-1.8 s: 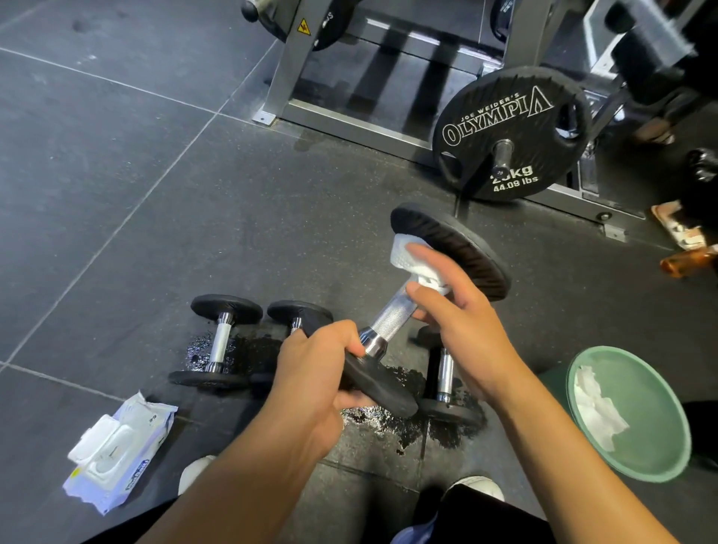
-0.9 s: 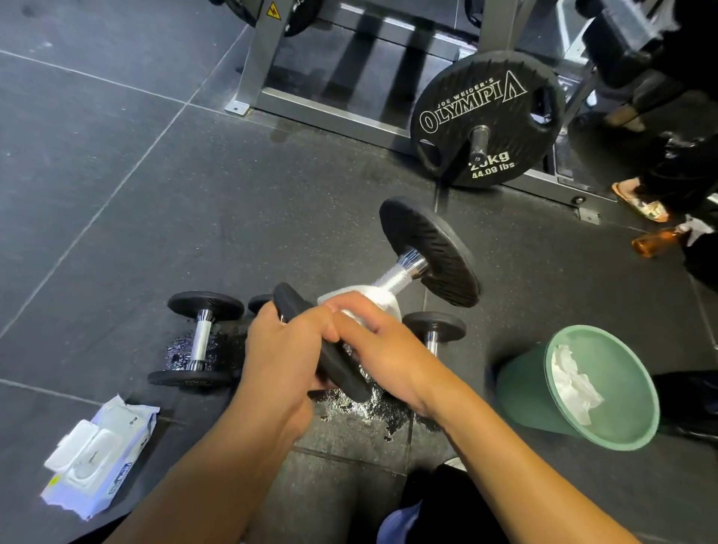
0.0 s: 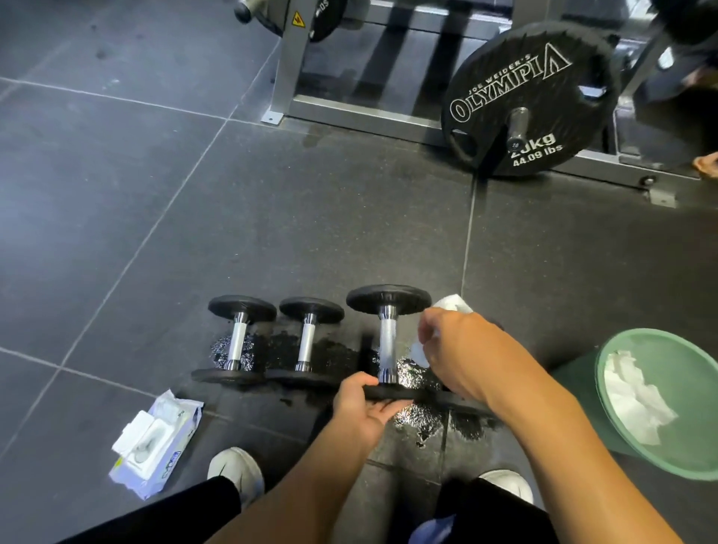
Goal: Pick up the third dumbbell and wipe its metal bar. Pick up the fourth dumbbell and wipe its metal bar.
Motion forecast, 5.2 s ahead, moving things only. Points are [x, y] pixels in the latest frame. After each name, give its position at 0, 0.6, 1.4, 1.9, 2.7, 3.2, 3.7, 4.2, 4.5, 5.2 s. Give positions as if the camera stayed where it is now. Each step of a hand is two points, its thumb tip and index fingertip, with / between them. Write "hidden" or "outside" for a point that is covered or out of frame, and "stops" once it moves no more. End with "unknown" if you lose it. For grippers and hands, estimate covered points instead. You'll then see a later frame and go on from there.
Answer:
thicker black 5 kg dumbbell with chrome bar: [462, 393] [462, 393] [462, 393] [462, 393] [501, 363] [526, 396] [493, 465] [382, 437] [343, 394] [338, 391]
white wet wipe: [443, 316] [459, 321] [540, 312] [593, 325] [621, 336] [566, 341] [422, 361] [343, 385] [353, 376] [382, 353]
left hand: [384, 386]/[385, 383] [376, 379]/[380, 379] [426, 384]/[422, 408] [473, 379]/[483, 403] [479, 395]/[479, 395] [472, 426]/[471, 423] [395, 457]/[405, 456] [347, 434]/[361, 426] [324, 409]/[337, 399] [329, 415]/[332, 414]
right hand: [429, 335]/[418, 334] [445, 351]/[432, 344] [520, 365]/[522, 343] [562, 360]/[558, 346] [594, 357]/[580, 350] [585, 342]/[586, 320] [430, 364]/[438, 369] [348, 417]/[327, 386] [377, 422]/[358, 409] [399, 373]/[382, 337]

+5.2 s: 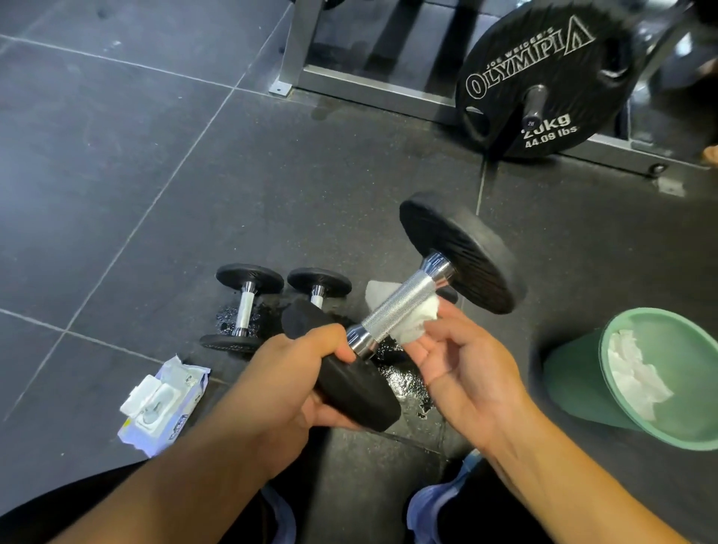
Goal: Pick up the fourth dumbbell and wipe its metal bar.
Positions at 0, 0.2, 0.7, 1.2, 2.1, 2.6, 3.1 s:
thicker black 5 kg dumbbell with chrome bar: [399, 305] [404, 297] [416, 298] [423, 302] [443, 267] [454, 286] [451, 270]
white wet wipe: [404, 311] [446, 288] [459, 284] [444, 287] [464, 258] [480, 292] [471, 260]
left hand: [355, 363]/[357, 363] [356, 359]/[363, 361] [368, 370]/[379, 381] [386, 369]/[370, 350] [390, 342]/[385, 316] unknown
right hand: [421, 330]/[404, 296] [450, 293]/[435, 271] [456, 268]/[424, 261] [428, 247]/[428, 247] [444, 194]/[472, 216] [469, 218]/[502, 252] [459, 200]/[485, 223]

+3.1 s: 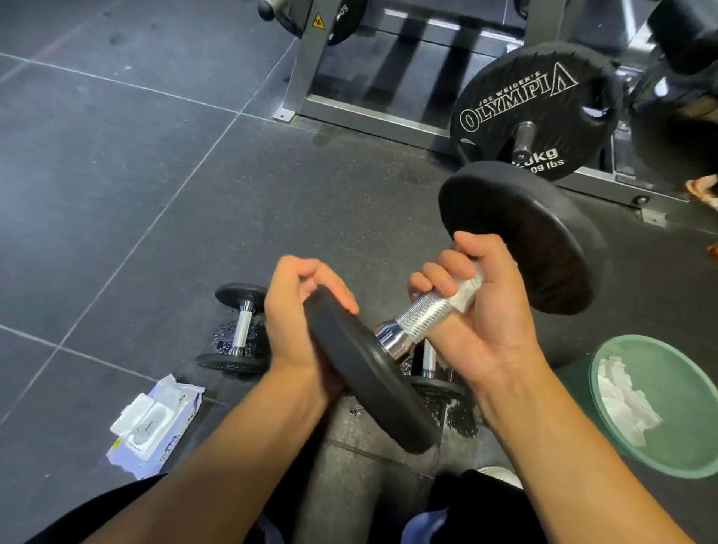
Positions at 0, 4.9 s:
white wet wipe: [464, 292] [450, 297]
left hand: [320, 267]/[347, 308] [353, 286]/[348, 306]

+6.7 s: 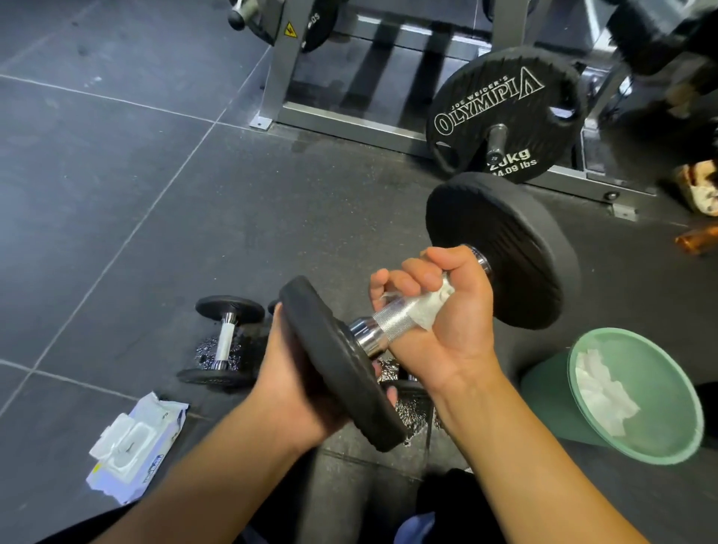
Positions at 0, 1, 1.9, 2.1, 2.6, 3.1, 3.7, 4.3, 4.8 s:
thicker black 5 kg dumbbell with chrome bar: [420, 303] [398, 301] [393, 301] [397, 304] [392, 297] [395, 297] [396, 299] [391, 290] [390, 301]
white wet wipe: [429, 306] [393, 314] [385, 315] [385, 321] [379, 320] [382, 325] [382, 318] [387, 313] [390, 322]
left hand: [302, 282]/[357, 323] [305, 282]/[304, 275] [390, 389]/[341, 290] [346, 310]/[307, 236] [301, 286]/[337, 291] [263, 275]/[358, 308] [250, 247]/[282, 252] [396, 406]/[352, 341] [307, 307]/[368, 331]
right hand: [423, 248]/[442, 277] [386, 254]/[400, 278] [358, 265]/[372, 280] [363, 268]/[378, 285] [348, 281]/[365, 296] [349, 277]/[369, 298] [352, 283]/[389, 307] [347, 280]/[380, 281] [351, 287]/[384, 296]

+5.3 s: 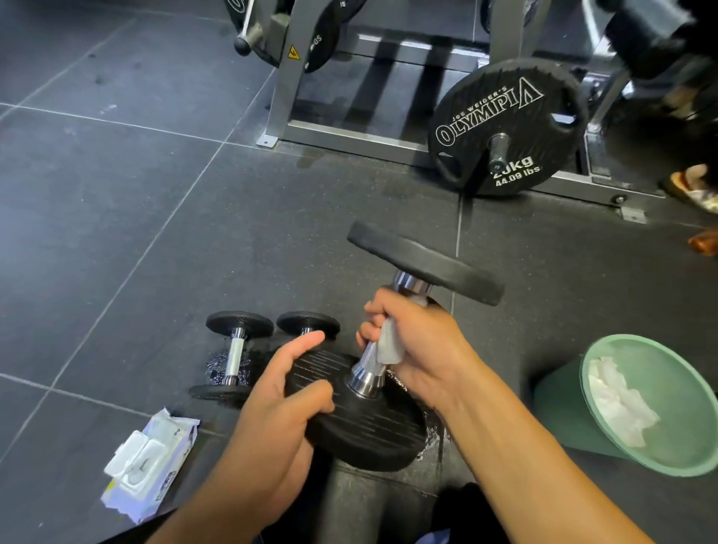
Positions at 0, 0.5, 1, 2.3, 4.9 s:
thicker black 5 kg dumbbell with chrome bar: [392, 331] [412, 329] [395, 382] [352, 358] [374, 367]
white wet wipe: [390, 340] [418, 339] hidden [384, 362] [380, 368]
left hand: [333, 403]/[336, 334] [307, 344]/[319, 353] [299, 272]/[325, 299] [308, 294]/[289, 332] [378, 384]/[345, 442]
right hand: [359, 309]/[384, 310] [394, 301]/[426, 306] [364, 353]/[350, 346] [351, 378]/[353, 316] [367, 316]/[389, 347]

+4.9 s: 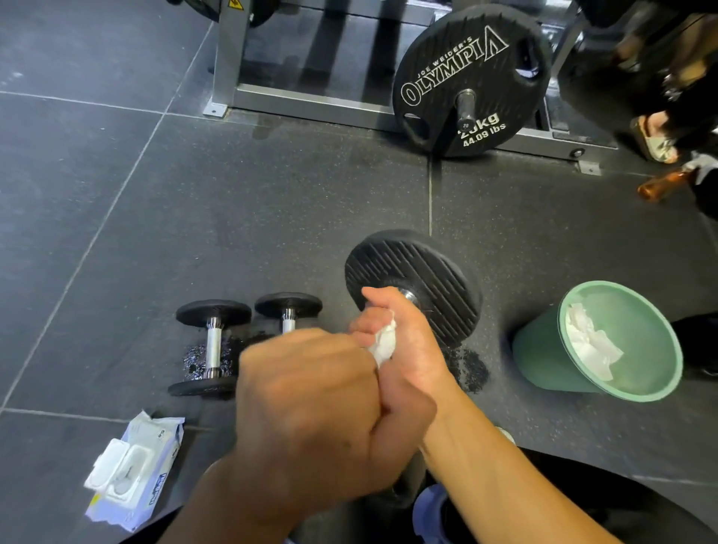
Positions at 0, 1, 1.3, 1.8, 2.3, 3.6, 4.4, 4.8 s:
thicker black 5 kg dumbbell with chrome bar: [384, 342] [467, 289] [488, 282] [468, 288] [456, 305] [446, 306] [455, 306] [463, 301]
white wet wipe: [384, 342] [467, 300] [491, 294] [473, 299] [460, 317] [442, 320] [453, 316] [444, 322]
left hand: [402, 361]/[369, 426] [449, 359]/[391, 322] [318, 277]/[358, 288] [414, 325]/[363, 261] [332, 293]/[361, 334] [303, 271]/[353, 300] [315, 276]/[364, 306] [443, 376]/[399, 304]
right hand: [364, 289]/[390, 319] [456, 218]/[489, 251] [499, 221]/[528, 258] [461, 230]/[496, 260] [460, 253]/[491, 280] [442, 262]/[473, 281] [452, 260]/[482, 282] [447, 263]/[469, 284]

